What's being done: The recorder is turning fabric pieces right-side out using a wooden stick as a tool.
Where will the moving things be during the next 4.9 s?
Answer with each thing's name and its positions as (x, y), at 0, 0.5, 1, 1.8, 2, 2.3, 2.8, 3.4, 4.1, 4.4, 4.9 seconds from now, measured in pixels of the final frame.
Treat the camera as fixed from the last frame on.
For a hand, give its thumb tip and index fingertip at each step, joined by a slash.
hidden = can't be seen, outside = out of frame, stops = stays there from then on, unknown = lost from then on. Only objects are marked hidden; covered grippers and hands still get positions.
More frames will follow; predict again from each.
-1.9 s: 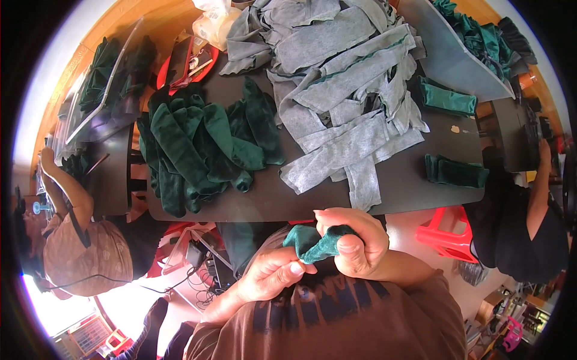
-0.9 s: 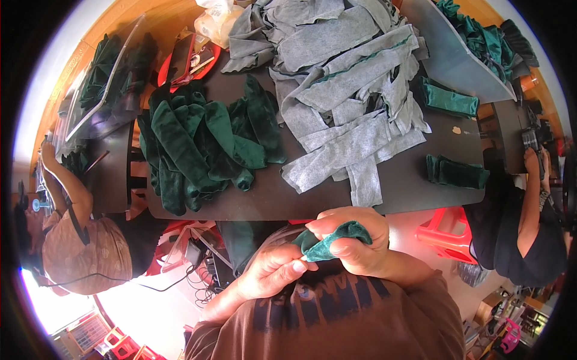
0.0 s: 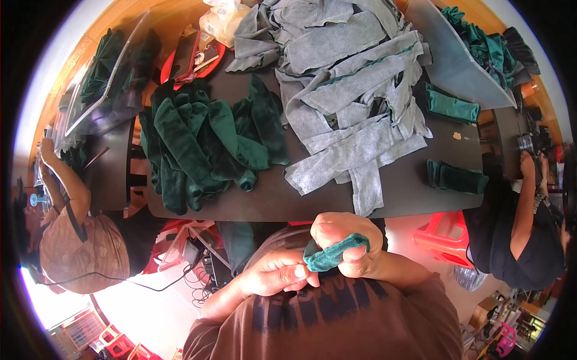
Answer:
green velvet fabric strip: (332, 252) (320, 245) (317, 249) (314, 249) (315, 244) (319, 244) (314, 248) (315, 241) (312, 240) (314, 237) (318, 239)
left hand: (301, 269)/(315, 283) (295, 262)/(313, 275) (296, 268)/(310, 273) (294, 267)/(307, 271) (295, 263)/(307, 269) (295, 266)/(303, 270) (292, 268)/(308, 273) (295, 263)/(305, 270) (289, 261)/(304, 267) (291, 257)/(301, 264) (297, 260)/(300, 264)
right hand: (349, 254)/(312, 229) (330, 252)/(301, 227) (321, 253)/(297, 233) (317, 256)/(294, 238) (321, 253)/(297, 234) (326, 248)/(303, 227) (313, 260)/(295, 243) (316, 248)/(296, 233) (318, 249)/(293, 236) (322, 242)/(296, 224) (311, 253)/(291, 236)

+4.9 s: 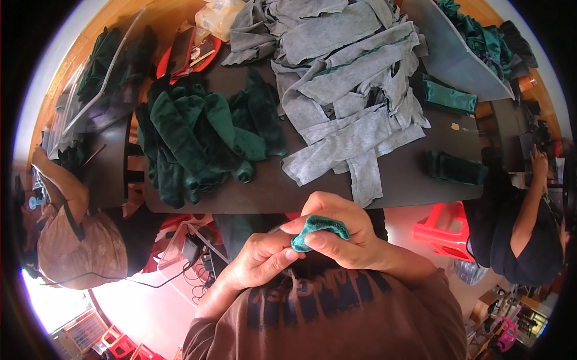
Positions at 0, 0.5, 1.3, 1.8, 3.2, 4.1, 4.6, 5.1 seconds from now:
green velvet fabric strip: (317, 229) (322, 229) (327, 236) (335, 251) (318, 237) (322, 234) (327, 250) (321, 250)
wooden stick: hidden (299, 250) (303, 244) (306, 239) (298, 241) (296, 238) (301, 244) (308, 239)
left hand: (297, 251)/(300, 256) (298, 255)/(300, 257) (311, 258)/(317, 256) (304, 249)/(308, 252) (299, 250)/(306, 238) (295, 246)/(307, 241) (303, 251)/(306, 242) (308, 247)/(313, 237)
right hand: (310, 242)/(289, 225) (312, 244)/(299, 224) (316, 259)/(302, 237) (315, 265)/(307, 225) (321, 223)/(323, 224) (339, 218)/(315, 202) (323, 242)/(311, 217) (324, 239)/(313, 214)

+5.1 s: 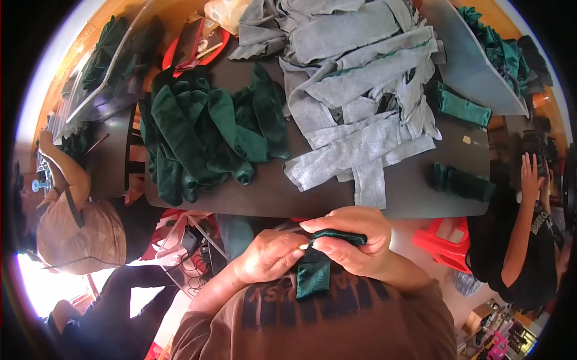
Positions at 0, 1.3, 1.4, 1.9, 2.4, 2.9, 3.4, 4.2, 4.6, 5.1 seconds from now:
green velvet fabric strip: (315, 263) (315, 252) (314, 251) (309, 255) (304, 252) (293, 258) (309, 255) (301, 255) (305, 265) (303, 260)
wooden stick: (304, 246) (300, 246) (300, 246) (298, 249) (296, 249) (295, 248) (306, 249) (295, 246) (293, 250) (286, 249)
left hand: (303, 254)/(309, 244) (300, 254)/(309, 252) (299, 253)/(308, 250) (295, 248)/(297, 264) (291, 249)/(293, 264) (289, 256)/(288, 264) (303, 256)/(303, 259) (295, 252)/(298, 254) (296, 258)/(298, 256) (287, 255)/(288, 253)
right hand: (318, 252)/(309, 225) (350, 234)/(328, 215) (338, 231)/(324, 221) (351, 231)/(337, 208) (335, 224)/(327, 221) (323, 222)/(322, 211) (321, 233)/(322, 223) (318, 233)/(318, 217) (305, 245)/(304, 232) (306, 246)/(295, 227)

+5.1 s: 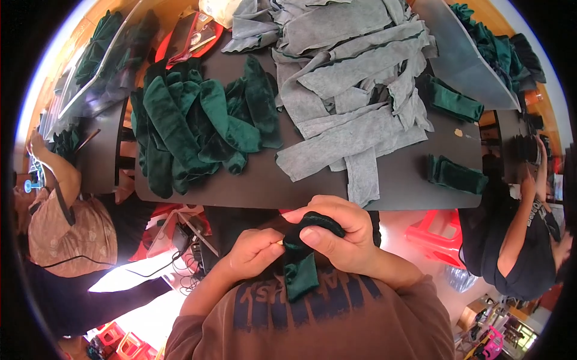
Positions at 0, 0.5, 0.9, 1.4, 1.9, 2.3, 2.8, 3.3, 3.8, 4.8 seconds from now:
green velvet fabric strip: (299, 251) (301, 263) (297, 269) (296, 257) (298, 255) (302, 253) (301, 245) (304, 244) (303, 245) (306, 248)
left hand: (282, 248)/(282, 246) (282, 250)/(283, 247) (271, 249)/(272, 244) (280, 250)/(282, 242) (285, 248)/(285, 241) (289, 250)/(292, 242) (283, 248)/(296, 246) (287, 247)/(297, 248) (286, 250)/(297, 253) (290, 255)/(303, 248)
right hand: (303, 235)/(290, 216) (294, 247)/(281, 234) (292, 264)/(282, 251) (300, 256)/(286, 220) (310, 247)/(295, 229) (310, 242)/(298, 230) (311, 232)/(309, 223) (323, 222)/(313, 199) (314, 226)/(310, 214) (322, 233)/(315, 215)

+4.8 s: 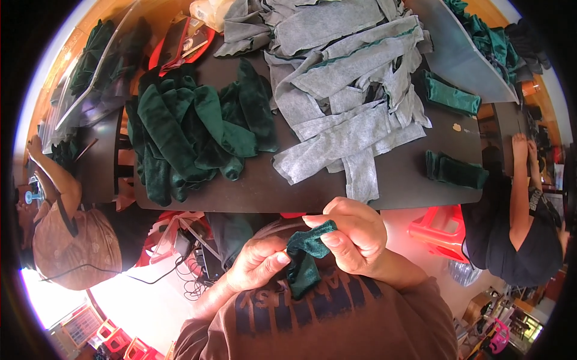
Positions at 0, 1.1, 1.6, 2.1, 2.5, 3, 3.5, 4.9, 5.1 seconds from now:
green velvet fabric strip: (305, 252) (306, 247) (303, 250) (321, 225) (352, 231) (458, 194) (458, 172) stops
wooden stick: hidden (287, 247) (286, 250) (224, 219) (326, 213) (437, 141) (447, 129) (470, 184) (373, 181)
left hand: (290, 259)/(303, 250) (289, 254)/(291, 259) (287, 256)/(283, 263) (248, 245)/(246, 245) (331, 250)/(336, 236) (429, 193)/(430, 178) (441, 166)/(436, 154) (448, 216)/(446, 213) (356, 225)/(366, 217)
right hand: (320, 236)/(312, 218) (331, 235)/(320, 221) (325, 238)/(317, 222) (330, 229)/(330, 216) (395, 238)/(407, 217) (495, 192)/(494, 185) (487, 172)/(488, 169) (486, 175)/(498, 164) (494, 182)/(505, 171)

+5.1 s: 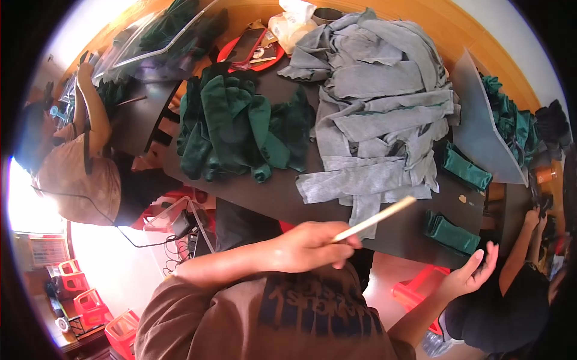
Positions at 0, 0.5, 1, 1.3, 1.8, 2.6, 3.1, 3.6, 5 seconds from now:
wooden stick: (373, 220) (243, 201) (223, 189) (246, 180) (275, 166) (300, 215) (256, 211) (273, 162) (254, 169)
green velvet fabric strip: (265, 135) (265, 135) (273, 204) (277, 228) (302, 226) (320, 211) (319, 197) (300, 197) (294, 218)
left hand: (349, 252)/(359, 248) (245, 234)/(255, 232) (227, 232)/(242, 228) (252, 226)/(272, 211) (283, 232)/(285, 228) (291, 253)/(288, 246) (283, 246)/(275, 226) (282, 222)/(280, 200) (272, 214)/(274, 204)
right hand: (481, 251)/(494, 243) (265, 143)/(279, 137) (286, 205)/(288, 194) (291, 256)/(294, 238) (314, 237)/(308, 234) (347, 179)/(326, 184) (307, 207)/(314, 205) (308, 219)/(293, 205) (308, 215)/(310, 194)

